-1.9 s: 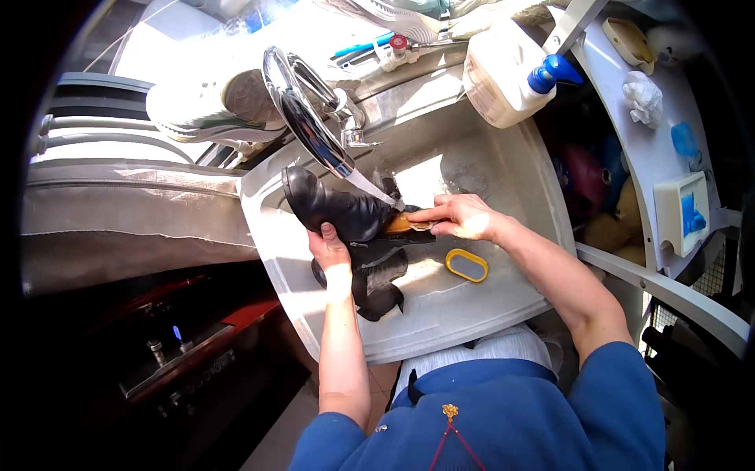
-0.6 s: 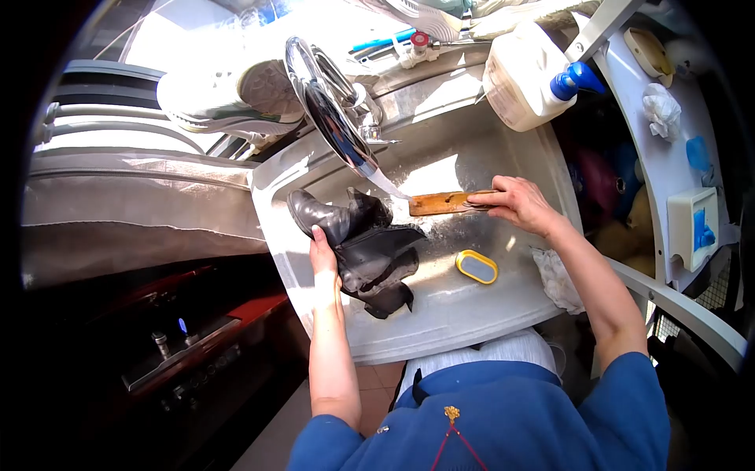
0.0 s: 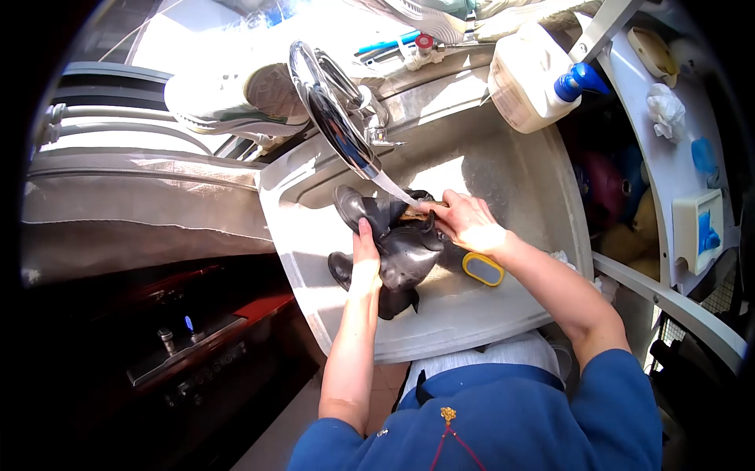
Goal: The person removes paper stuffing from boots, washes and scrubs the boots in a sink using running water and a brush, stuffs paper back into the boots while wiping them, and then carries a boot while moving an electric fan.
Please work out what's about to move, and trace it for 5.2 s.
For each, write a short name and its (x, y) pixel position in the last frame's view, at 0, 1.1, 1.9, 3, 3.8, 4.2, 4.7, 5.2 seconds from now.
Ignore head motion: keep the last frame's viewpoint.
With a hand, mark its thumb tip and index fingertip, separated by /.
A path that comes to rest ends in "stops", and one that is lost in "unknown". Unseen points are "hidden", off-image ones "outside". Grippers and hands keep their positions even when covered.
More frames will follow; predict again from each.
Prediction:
black leather boot: (389, 235) (364, 220) (345, 220) (376, 211) (373, 223) (380, 220) (375, 218) (398, 218)
wooden scrub brush: (422, 212) (448, 216) (425, 225) (487, 202) (429, 222) (424, 214) (426, 225) (433, 209)
left hand: (361, 218)/(371, 217) (335, 219)/(328, 212) (333, 243)/(317, 216) (347, 226)/(347, 205) (345, 234)/(353, 217) (352, 230)/(355, 216) (346, 222)/(352, 208) (370, 224)/(366, 214)
right hand: (438, 225)/(424, 209) (485, 240)/(469, 223) (453, 229)/(437, 210) (524, 220)/(515, 197) (444, 231)/(440, 215) (430, 219)/(434, 205) (444, 236)/(443, 230) (432, 214)/(426, 205)

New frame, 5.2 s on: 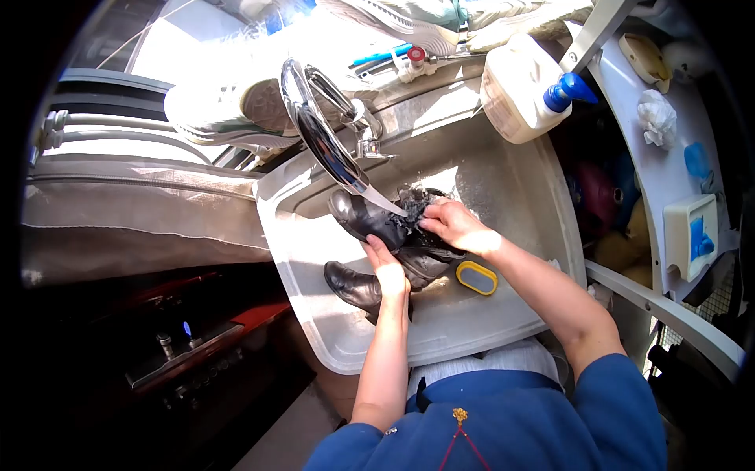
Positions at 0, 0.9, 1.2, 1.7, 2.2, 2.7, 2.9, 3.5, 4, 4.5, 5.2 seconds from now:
black leather boot: (392, 228) (378, 224) (369, 223) (344, 230) (316, 246) (318, 242) (347, 232) (358, 233) (356, 236) (366, 230) (354, 228)
wooden scrub brush: (425, 220) (432, 224) (431, 233) (441, 218) (471, 213) (474, 219) (480, 211) (415, 228) (419, 238) (413, 214) (424, 230)
left hand: (364, 235)/(361, 224) (356, 235)/(340, 222) (359, 238)/(323, 215) (339, 247)/(297, 228) (293, 270)/(278, 251) (296, 263)/(287, 245) (319, 253)/(308, 232) (336, 250)/(339, 236) (331, 250)/(338, 237) (342, 247)/(346, 238) (334, 244)/(319, 222)
right hand: (424, 225)/(418, 216) (442, 236)/(424, 217) (459, 242)/(437, 224) (482, 230)/(464, 210) (508, 226)/(489, 209) (511, 237)/(495, 217) (517, 234)/(506, 205) (425, 240)/(420, 220) (442, 246)/(440, 227) (411, 222)/(411, 204) (450, 229)/(438, 210)

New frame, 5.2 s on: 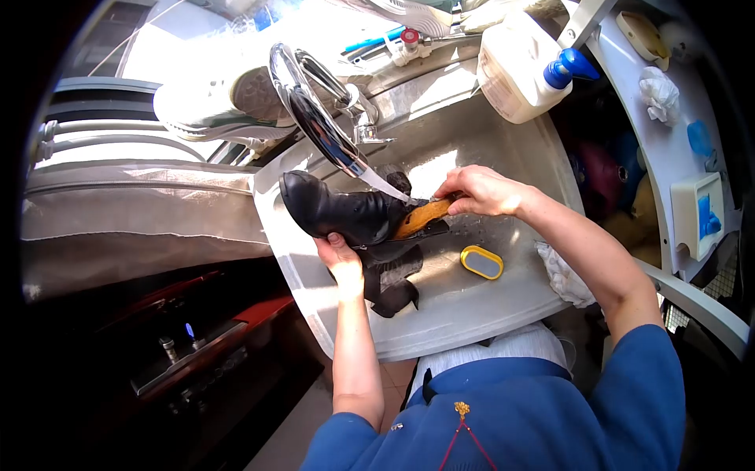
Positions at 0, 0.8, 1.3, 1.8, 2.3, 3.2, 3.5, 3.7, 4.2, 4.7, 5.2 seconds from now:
black leather boot: (354, 215) (341, 221) (299, 235) (275, 258) (265, 288) (278, 311) (288, 308) (301, 308) (321, 315) (322, 301) (320, 309)
wooden scrub brush: (427, 214) (425, 216) (429, 189) (380, 171) (467, 213) stops
chrome faucet handle: (372, 138) (372, 138) (372, 138) (391, 143) (370, 126) stops
left hand: (334, 234)/(317, 212) (333, 243)/(288, 218) (281, 269)/(238, 243) (251, 293)/(244, 270) (244, 327)/(240, 294) (254, 352)/(247, 314) (266, 345)/(256, 312) (265, 342)/(260, 306) (275, 334)/(278, 298) (285, 327)/(281, 293) (267, 332)/(278, 302)
right hand: (454, 213)/(440, 194) (460, 219)/(443, 197) (451, 180)/(447, 169) (407, 158)/(396, 151) (414, 238)/(408, 216) (339, 290)/(337, 301) (350, 279)/(340, 231) (339, 255)/(319, 234) (320, 272)/(317, 272) (373, 279)/(358, 244) (385, 308)/(373, 282)

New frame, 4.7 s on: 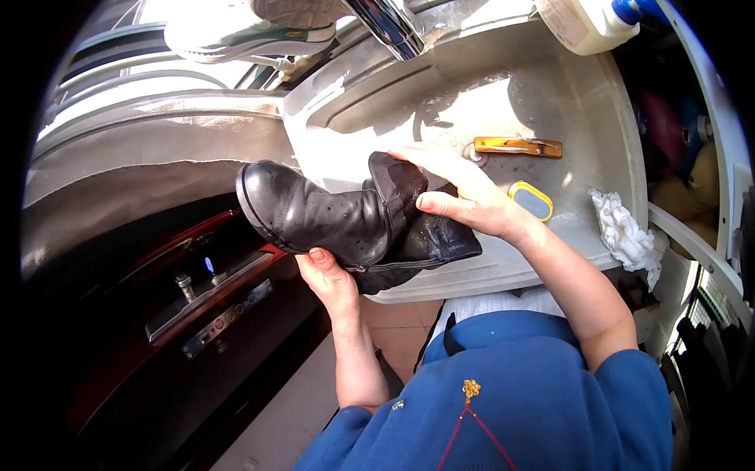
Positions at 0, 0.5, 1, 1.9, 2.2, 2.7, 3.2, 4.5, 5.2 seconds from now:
black leather boot: (356, 224) (353, 235) (340, 246) (431, 233) (423, 232) (420, 318) (371, 304) (326, 315) (408, 315)
crumpled white paper stuffing: (625, 234) (625, 234) (625, 234) (625, 234) (625, 234) (626, 226) (615, 237) (507, 247) (488, 339)
left hand: (309, 254)/(309, 216) (291, 261)/(306, 228) (315, 280)/(311, 246) (408, 297)/(334, 229) (414, 308)/(290, 225) (431, 378)/(261, 336) (360, 352)/(252, 289) (307, 354)/(236, 277) (390, 368)/(346, 272)
right hand: (419, 199)/(403, 156) (431, 235)/(417, 205) (422, 270)/(406, 265) (431, 274)/(418, 248) (559, 251)/(548, 221) (619, 258)/(616, 245) (653, 251)/(641, 237) (528, 248)/(536, 236) (472, 324)/(450, 305)

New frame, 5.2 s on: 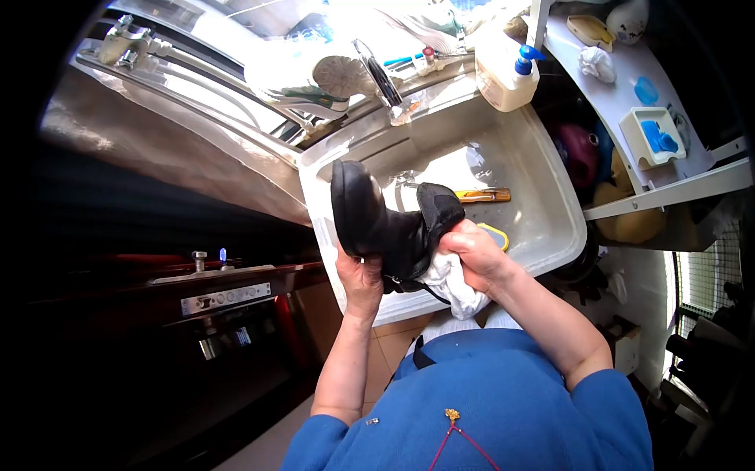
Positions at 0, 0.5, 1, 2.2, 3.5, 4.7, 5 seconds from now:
black leather boot: (392, 230) (386, 223) (361, 218) (371, 223) (370, 232) (377, 206) (365, 213)
crumpled white paper stuffing: (453, 280) (456, 288) (432, 249) (411, 268) hidden hidden hidden
left hand: (379, 259)/(353, 212) (315, 279)/(316, 185) (294, 253)/(278, 188) (291, 248)/(287, 183) (279, 251)/(291, 196) (335, 208)/(366, 189) (327, 221)/(334, 195)
right hand: (435, 243)/(418, 225) (440, 252)/(417, 224) (439, 296)/(425, 229) (440, 300)/(409, 248) (399, 275)/(377, 243) (385, 230)/(378, 200) (387, 225)/(377, 213)

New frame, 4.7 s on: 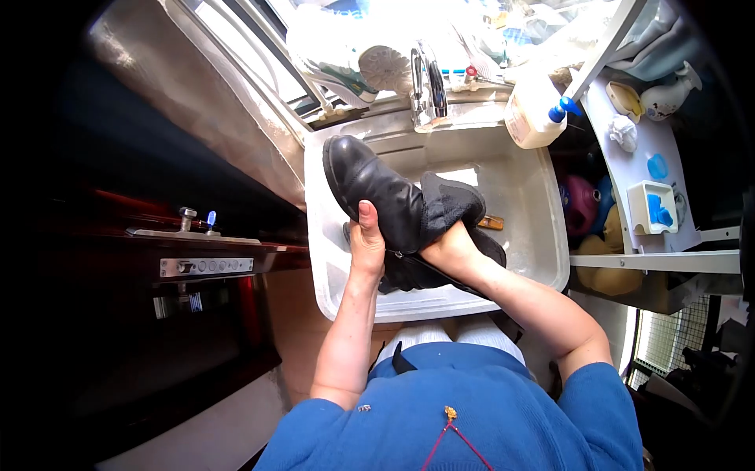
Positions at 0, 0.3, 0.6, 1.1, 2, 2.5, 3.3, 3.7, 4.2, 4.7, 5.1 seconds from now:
black leather boot: (401, 210) (386, 213) (354, 220) (344, 229) (404, 225) (416, 212) (362, 214) (346, 224) (382, 265) (396, 229) (420, 236)
crumpled white paper stuffing: hidden hidden (422, 239) (448, 251) (464, 298) (451, 303) (454, 244) (502, 235) (386, 218) (501, 229) (561, 234)
left hand: (364, 202)/(389, 188) (351, 212)/(354, 186) (329, 211)/(335, 189) (305, 219)/(324, 199) (384, 218)/(378, 182) (385, 190)/(403, 180) (324, 218)/(330, 205) (303, 248)/(308, 217) (358, 239)/(376, 223) (357, 239)/(376, 232) (379, 253)/(395, 241)
right hand: (403, 235)/(404, 203) (404, 230)/(397, 216) (465, 238)/(465, 237) (509, 247)/(498, 246) (431, 285)/(402, 273) (418, 288)/(417, 264) (488, 276)/(487, 260) (513, 220)/(501, 215) (424, 297)/(414, 263) (524, 243)/(495, 222) (576, 235)/(548, 213)

